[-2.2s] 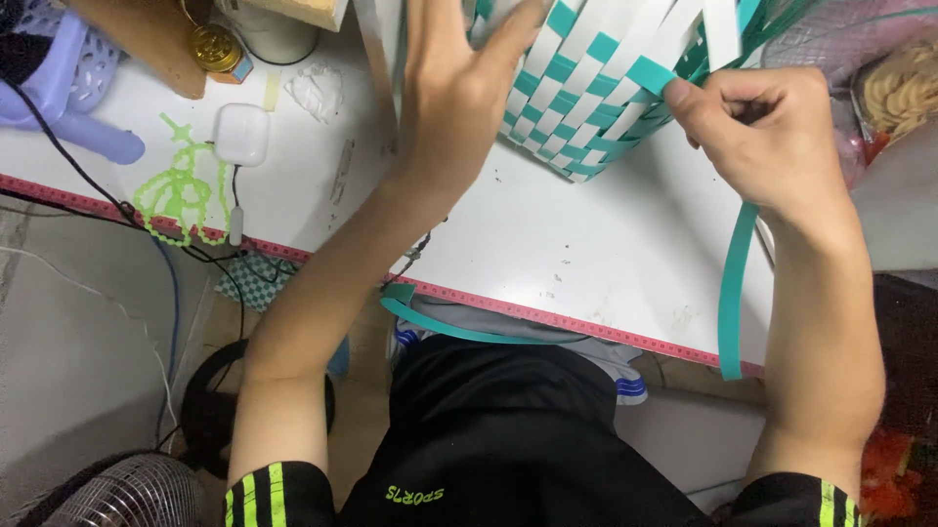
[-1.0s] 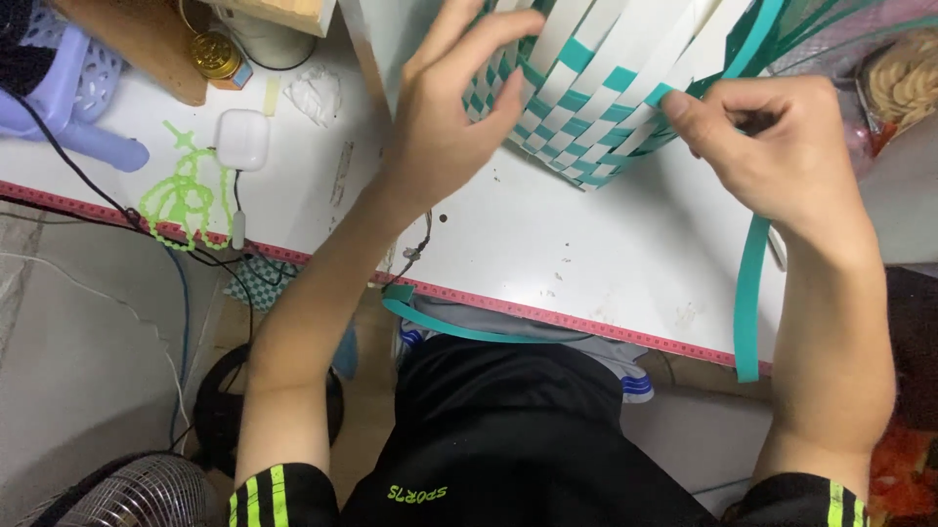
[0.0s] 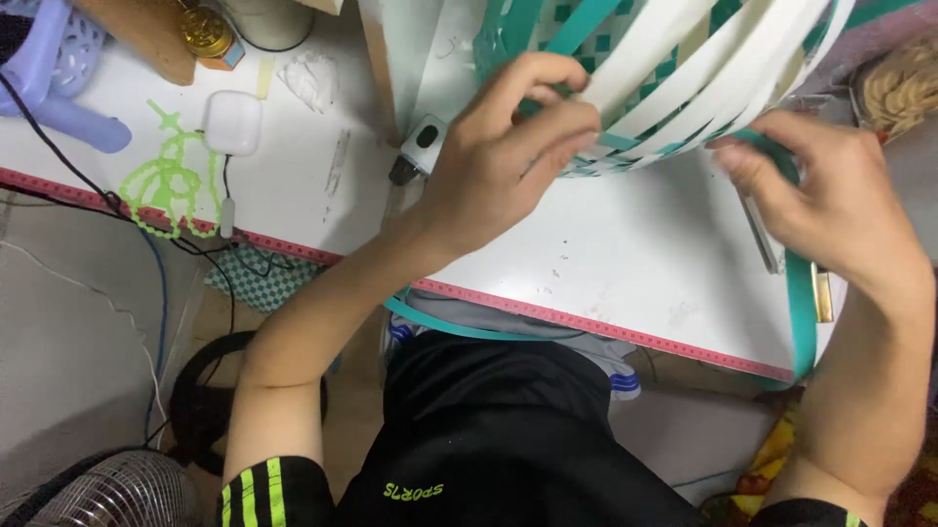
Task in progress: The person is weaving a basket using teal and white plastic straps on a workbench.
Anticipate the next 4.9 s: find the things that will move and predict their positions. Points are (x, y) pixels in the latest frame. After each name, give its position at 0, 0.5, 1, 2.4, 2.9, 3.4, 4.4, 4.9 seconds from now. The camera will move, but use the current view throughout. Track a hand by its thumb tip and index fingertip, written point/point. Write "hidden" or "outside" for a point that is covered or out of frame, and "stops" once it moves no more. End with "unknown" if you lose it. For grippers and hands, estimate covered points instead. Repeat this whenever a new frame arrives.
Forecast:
long teal plastic strap: (800, 285) (768, 301) (789, 297) (804, 289) (811, 287) (796, 284) (806, 286) (826, 287)
left hand: (587, 122)/(581, 129) (570, 64)/(643, 71) (577, 65)/(600, 52) (595, 73)/(555, 105) (599, 92)/(607, 91) (523, 43)/(593, 39) (618, 143)/(561, 125) (625, 119)/(571, 116)
right hand: (719, 161)/(738, 168) (708, 85)/(755, 148) (711, 83)/(752, 148) (706, 93)/(749, 151) (716, 94)/(737, 138) (702, 88)/(737, 144) (715, 90)/(743, 141) (721, 101)/(738, 133)

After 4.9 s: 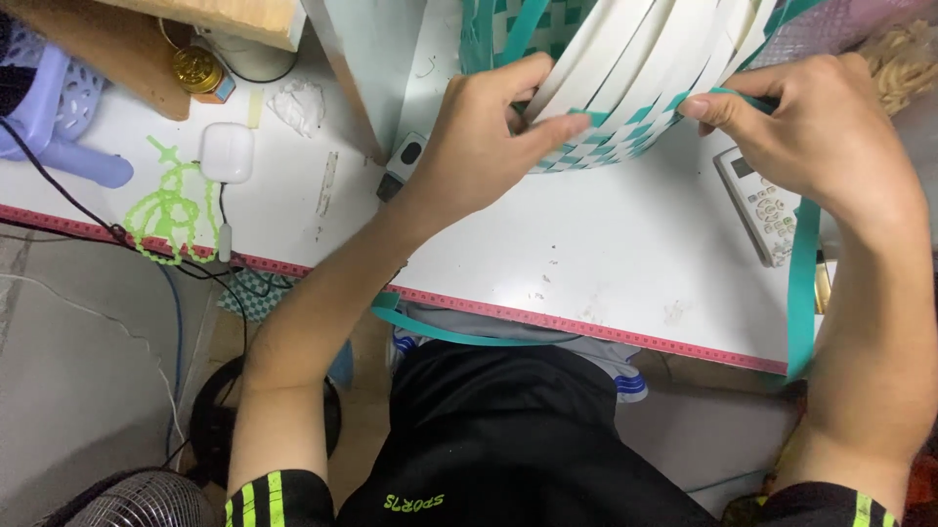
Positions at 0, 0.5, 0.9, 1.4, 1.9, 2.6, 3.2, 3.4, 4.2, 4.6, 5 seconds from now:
teal and white woven basket: (623, 73) (623, 72) (616, 67) (617, 65) (616, 67) (608, 70) (601, 74) (600, 74) (602, 74) (597, 75) (593, 77)
long teal plastic strap: (802, 278) (796, 276) (793, 247) (842, 248) (876, 246) (908, 299) (885, 215) (891, 226) (855, 208) (879, 208) (885, 208)
left hand: (588, 125)/(534, 126) (567, 113)/(499, 124) (567, 123)/(555, 116) (558, 103)/(539, 111) (558, 125)/(506, 128) (560, 132)/(510, 146) (560, 104)/(527, 111) (560, 99)/(521, 101) (568, 116)/(528, 109) (550, 111)/(553, 91) (546, 99)/(548, 87)
right hand: (690, 99)/(711, 129) (694, 102)/(739, 108) (585, 118)/(598, 106) (590, 112)/(608, 109) (600, 116)/(611, 113) (598, 118)/(603, 111) (618, 96)/(609, 71) (629, 86)/(612, 68) (607, 98)/(616, 100) (635, 92)/(637, 106) (630, 87)/(625, 95)

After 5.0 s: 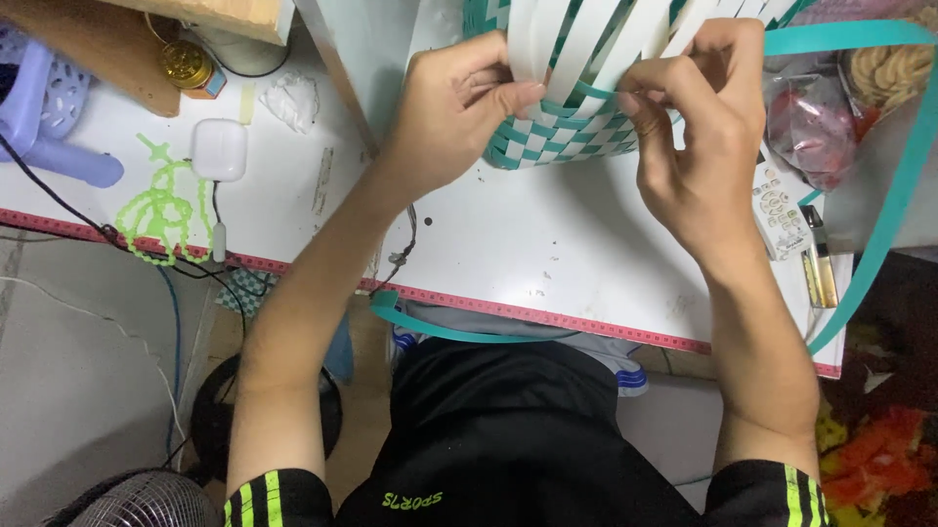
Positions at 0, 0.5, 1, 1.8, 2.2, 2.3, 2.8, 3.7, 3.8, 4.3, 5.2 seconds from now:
teal and white woven basket: (594, 70) (590, 73) (593, 66) (595, 70) (595, 70) (596, 70) (595, 67) (596, 76) (597, 75) (613, 78) (636, 76)
long teal plastic strap: (897, 205) (844, 200) (840, 195) (837, 195) (840, 195) (841, 196) (840, 195) (840, 197) (867, 196) (788, 200) (724, 221)
left hand: (545, 93)/(547, 81) (540, 89)/(544, 73) (543, 99)/(552, 85) (530, 115)/(559, 97) (544, 102)/(534, 108) (540, 99)/(525, 105) (547, 113)/(562, 100) (463, 77)/(471, 74) (470, 70)/(472, 76) (481, 76)/(484, 86) (535, 150)/(553, 132)
right hand: (632, 80)/(627, 89) (633, 75)/(614, 79) (568, 106)/(581, 97) (589, 110)/(573, 99) (594, 108)/(572, 97) (593, 109)/(572, 95) (593, 104)/(583, 98) (687, 88)/(670, 64) (705, 73)/(729, 24) (600, 149)/(789, 60) (575, 149)/(587, 162)

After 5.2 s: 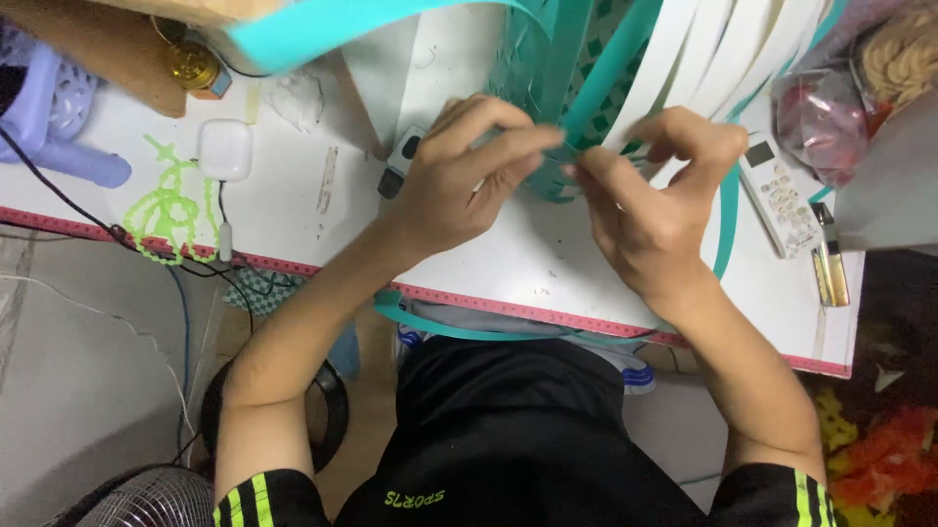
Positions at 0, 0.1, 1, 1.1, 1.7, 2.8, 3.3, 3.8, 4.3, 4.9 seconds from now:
long teal plastic strap: (728, 220) (723, 221) (727, 230) (727, 230) (733, 252) (735, 230) (731, 231) (726, 228) (727, 223) (721, 234)
left hand: (536, 150)/(554, 131) (551, 129)/(573, 109) (559, 125)/(574, 107) (571, 149)/(568, 114) (578, 111)/(561, 120) (588, 102)/(569, 123) (573, 96)/(553, 135) (568, 119)/(556, 119) (531, 124)/(529, 128) (565, 122)/(583, 93)
right hand: (577, 147)/(589, 161) (584, 151)/(596, 155) (619, 107)/(630, 120) (621, 105)/(627, 117) (717, 116)/(721, 103) (624, 120)/(641, 128) (638, 102)/(628, 112) (638, 107)/(625, 96) (585, 105)/(573, 105) (611, 101)/(616, 104)

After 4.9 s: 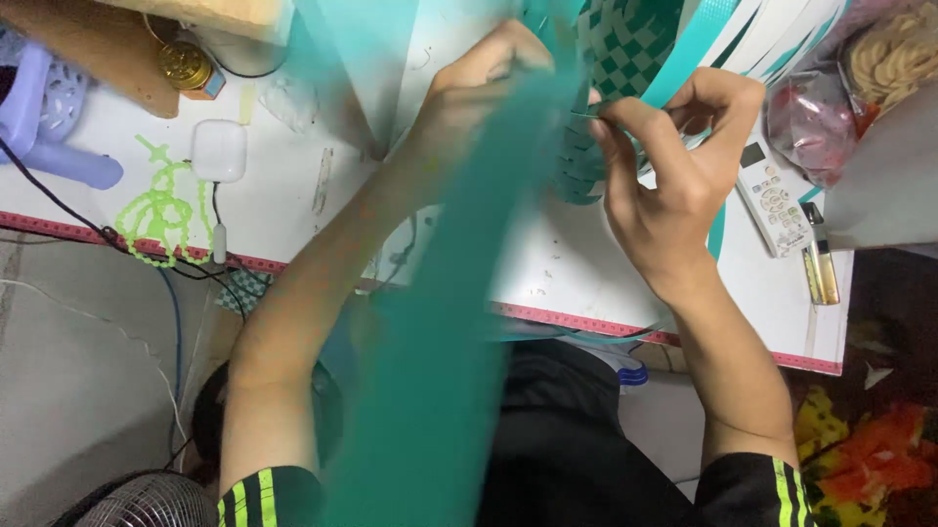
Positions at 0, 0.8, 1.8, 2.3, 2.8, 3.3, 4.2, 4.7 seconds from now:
left hand: (563, 123)/(581, 95) (539, 86)/(548, 86) (554, 65)/(533, 74) (565, 102)/(574, 88) (528, 90)/(551, 70) (532, 87)/(563, 90) (531, 100)/(528, 114) (507, 110)/(512, 108)
right hand: (608, 103)/(614, 106) (600, 85)/(588, 75) (619, 92)/(616, 93) (611, 91)/(615, 106) (623, 89)/(618, 99) (616, 87)/(595, 100) (577, 101)/(568, 100) (582, 141)/(775, 88)

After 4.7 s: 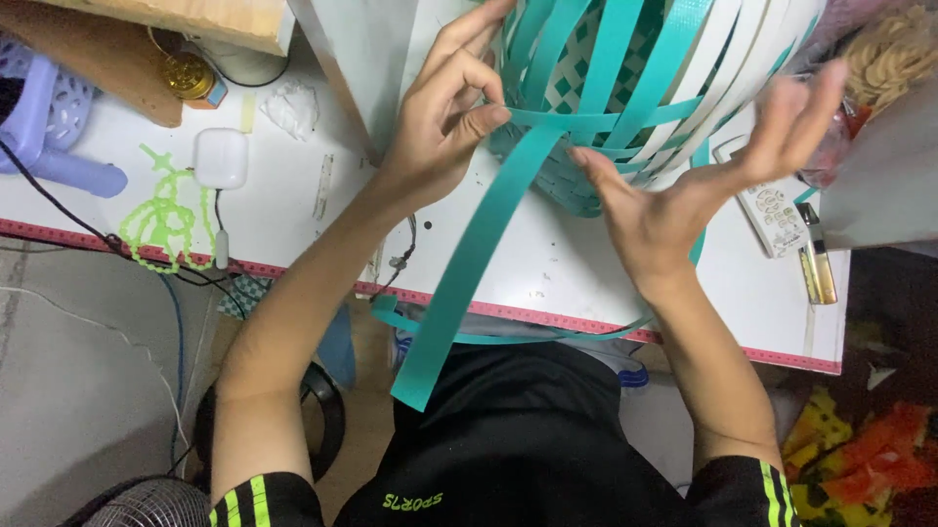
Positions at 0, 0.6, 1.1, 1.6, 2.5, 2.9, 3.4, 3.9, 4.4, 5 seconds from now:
teal and white woven basket: (638, 85) (667, 92) (676, 96) (767, 126) (778, 99) (747, 100) (734, 95) (736, 97) (740, 94) (712, 109)
long teal plastic strap: (698, 246) (698, 271) (523, 228) (650, 236) (751, 295) (713, 235) (685, 201) (689, 203) (724, 194) (636, 256)
left hand: (500, 115)/(505, 113) (506, 145)/(504, 158) (460, 210)/(462, 212) (591, 223)/(581, 225) (813, 160)/(836, 161) (782, 130)/(773, 130) (769, 158)/(751, 119) (739, 146)/(733, 131) (775, 136)/(766, 139) (725, 188)/(713, 204)
right hand: (575, 145)/(761, 90) (656, 148)/(661, 130) (698, 167)/(731, 141) (730, 337)/(857, 327) (784, 300)/(783, 266) (746, 250)/(721, 227) (731, 198)/(752, 172) (748, 179)/(774, 174) (782, 183)/(806, 154) (757, 205)/(782, 163)

